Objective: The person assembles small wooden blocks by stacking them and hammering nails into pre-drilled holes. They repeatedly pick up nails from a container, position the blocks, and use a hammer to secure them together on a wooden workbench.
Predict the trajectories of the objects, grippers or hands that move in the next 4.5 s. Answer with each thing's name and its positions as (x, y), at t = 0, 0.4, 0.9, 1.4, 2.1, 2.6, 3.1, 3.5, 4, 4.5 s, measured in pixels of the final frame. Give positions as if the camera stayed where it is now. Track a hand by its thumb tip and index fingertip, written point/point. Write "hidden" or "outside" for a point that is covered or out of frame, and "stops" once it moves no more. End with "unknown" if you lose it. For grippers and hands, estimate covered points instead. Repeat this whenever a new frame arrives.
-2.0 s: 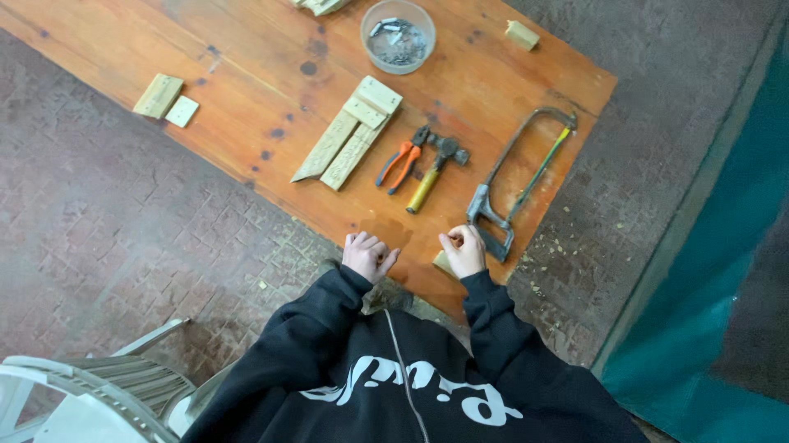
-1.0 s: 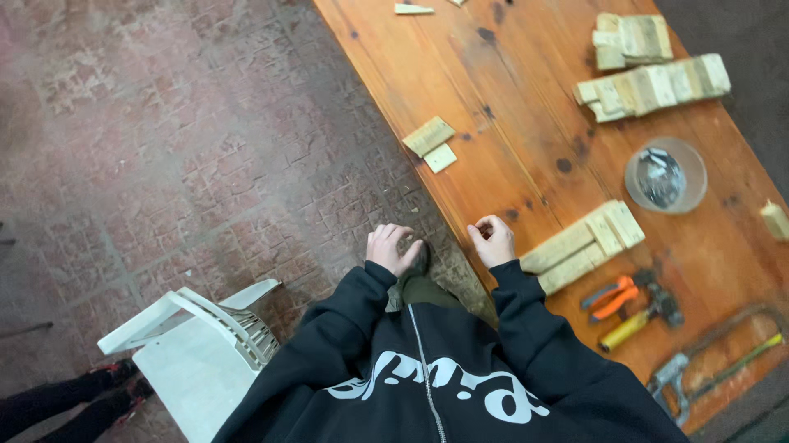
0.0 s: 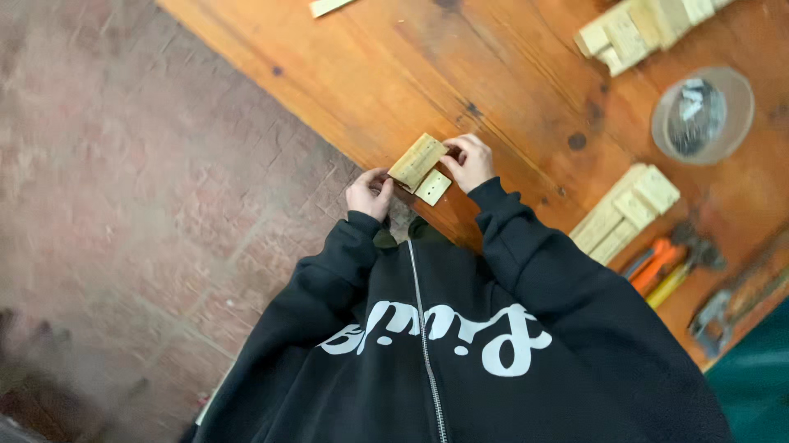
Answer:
tan rectangular wooden block: (417, 161) (470, 154) (575, 236) (611, 240) (617, 231) (629, 232) stops
yellow-handled hammer: (682, 269) (682, 269) (682, 269) (682, 269) (682, 269) (682, 269) (682, 269) (682, 269) (677, 271) (660, 255)
left hand: (389, 181)/(386, 170) (442, 170)/(438, 138) (543, 233)/(568, 205) (580, 237)/(606, 212) (598, 231)/(622, 204) (619, 229)/(640, 203) (657, 240)/(676, 230) (651, 300)/(693, 292) (667, 305)/(681, 297) (644, 218)/(651, 211)
right hand: (443, 157)/(445, 142) (492, 171)/(503, 163) (581, 263)/(597, 264) (625, 270)/(638, 263) (630, 260)/(640, 254) (641, 259)/(655, 252) (670, 266)/(681, 266) (678, 287)/(704, 296) (660, 277)/(674, 281) (645, 256)/(647, 262)

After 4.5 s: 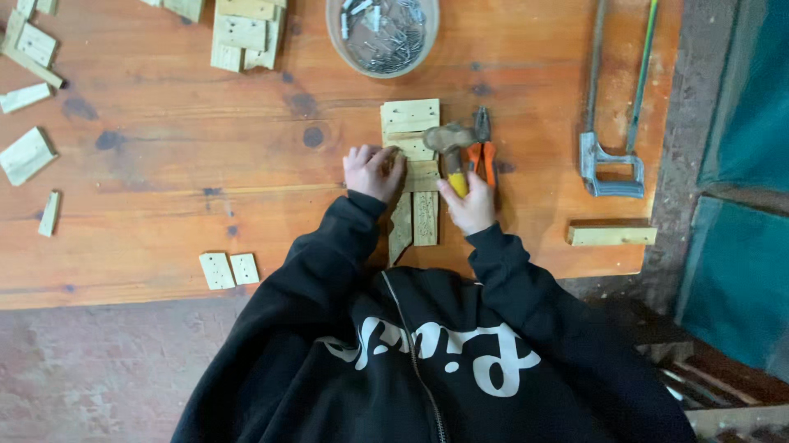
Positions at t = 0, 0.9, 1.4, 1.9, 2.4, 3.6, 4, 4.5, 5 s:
yellow-handled hammer: (454, 170) (431, 169) (434, 163) (433, 138) (426, 137) (508, 155) (514, 157) (528, 159) (525, 159)
left hand: (400, 158)/(395, 150) (393, 151)/(393, 151) (393, 151)/(393, 152) (393, 114)/(392, 113) (394, 118)/(392, 119) (435, 164)/(433, 158) (484, 207)/(493, 189) (403, 135)/(396, 105) (384, 114)/(359, 68)
right hand: (441, 182)/(453, 182) (423, 181)/(431, 180) (425, 178)/(435, 172) (423, 153)/(433, 147) (418, 150)/(429, 145) (501, 163)/(524, 155) (510, 166)/(536, 157) (498, 153)/(516, 136) (382, 44)/(380, 45)

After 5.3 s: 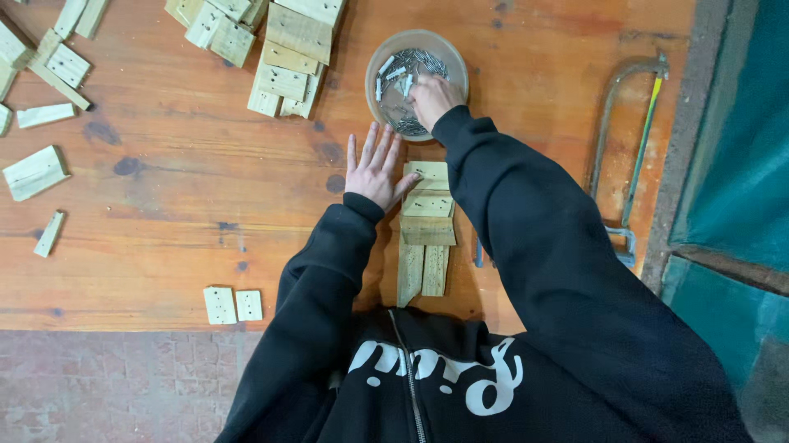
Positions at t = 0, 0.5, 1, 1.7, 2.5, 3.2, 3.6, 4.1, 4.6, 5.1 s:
yellow-handled hammer: (535, 219) (533, 219) (533, 219) (533, 219) (533, 219) (533, 219) (533, 219) (528, 217) (542, 254) (493, 267)
small metal nail: hidden (467, 185) (456, 238) (449, 237) (445, 238) hidden hidden hidden hidden hidden
left hand: (420, 174)/(399, 133) (430, 236)/(431, 223) (458, 277)/(453, 246) (458, 287)/(451, 248) (457, 293)/(448, 249) (468, 300)/(475, 271) (524, 294)/(533, 263) (526, 278)/(529, 260) (511, 279)/(497, 291) (443, 240)/(442, 237)
right hand: (416, 99)/(411, 102) (471, 191)/(469, 193) (462, 243)/(460, 239) (454, 234)/(454, 237) (446, 238)/(444, 237) (492, 293)/(495, 291) (535, 267)/(546, 261) (524, 230)/(537, 224) (532, 267)/(538, 270) (486, 282)/(488, 279)

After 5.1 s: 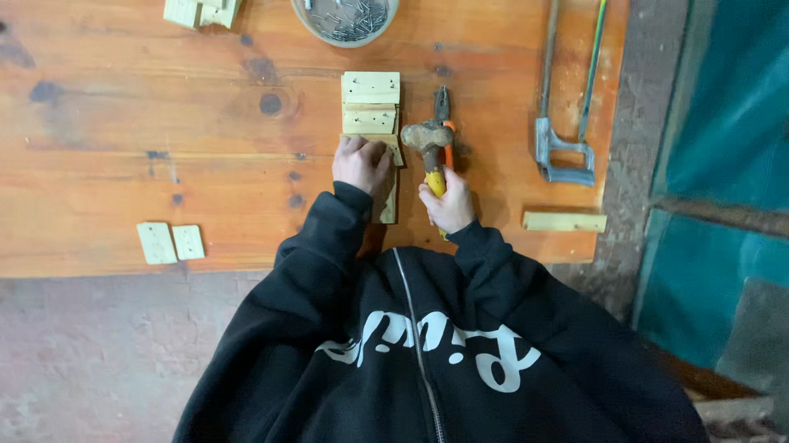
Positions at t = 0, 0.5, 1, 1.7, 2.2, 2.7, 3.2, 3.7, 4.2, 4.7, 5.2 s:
yellow-handled hammer: (433, 171) (418, 183) (415, 180) (414, 178) (412, 177) (417, 175) (416, 179) (415, 179) (417, 176) (409, 179) (415, 178)
right hand: (424, 186)/(427, 184) (415, 197)/(417, 198) (410, 195)/(417, 189) (413, 193)/(419, 187) (415, 192)/(417, 182) (417, 190)/(419, 177) (418, 194)/(419, 189) stops

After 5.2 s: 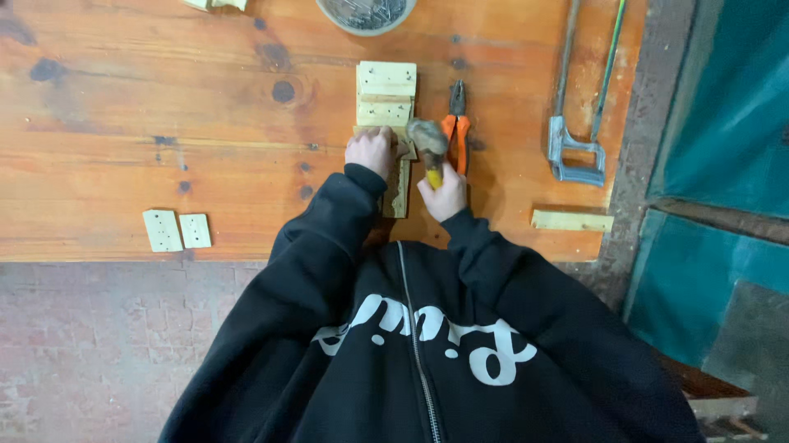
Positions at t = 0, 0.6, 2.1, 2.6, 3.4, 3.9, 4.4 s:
yellow-handled hammer: (433, 166) (461, 174) (487, 146) stops
left hand: (397, 149)/(389, 144) (406, 145)/(386, 142) (371, 89)/(354, 52) (370, 61)/(342, 17) stops
right hand: (432, 180)/(431, 173) (452, 185)/(459, 178) (428, 112)/(426, 101) (353, 9)/(345, 3) (352, 7)/(345, 8) outside/(337, 1) (347, 6)/(350, 8)

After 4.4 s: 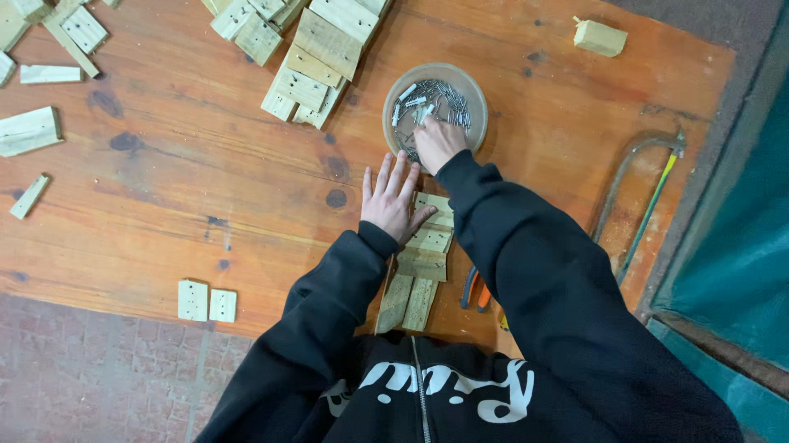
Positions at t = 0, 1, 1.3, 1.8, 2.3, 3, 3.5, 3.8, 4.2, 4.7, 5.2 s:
yellow-handled hammer: (504, 320) (504, 320) (504, 320) (504, 320) (504, 320) (504, 320) (504, 320) (547, 287) (560, 283) (507, 324) (434, 312)
small metal nail: hidden (441, 280) (410, 280) (402, 272) (402, 269) hidden hidden hidden hidden hidden hidden
left hand: (437, 208)/(417, 165) (407, 288)/(392, 248) (407, 283)/(393, 251) (407, 284)/(394, 255) (407, 283)/(394, 252) (438, 350)/(449, 340) (515, 322)/(524, 314) (512, 316)/(520, 303) (509, 319)/(520, 300) (460, 343)/(459, 337) (407, 270)/(403, 267)
right hand: (420, 140)/(423, 140) (443, 281)/(444, 278) (412, 282)/(412, 279) (406, 273)/(402, 273) (405, 271)/(401, 271) (450, 307)/(454, 301) (532, 309)/(545, 308) (516, 292)/(536, 283) (525, 276)/(528, 268) (477, 310)/(485, 316) (420, 308)/(431, 310)

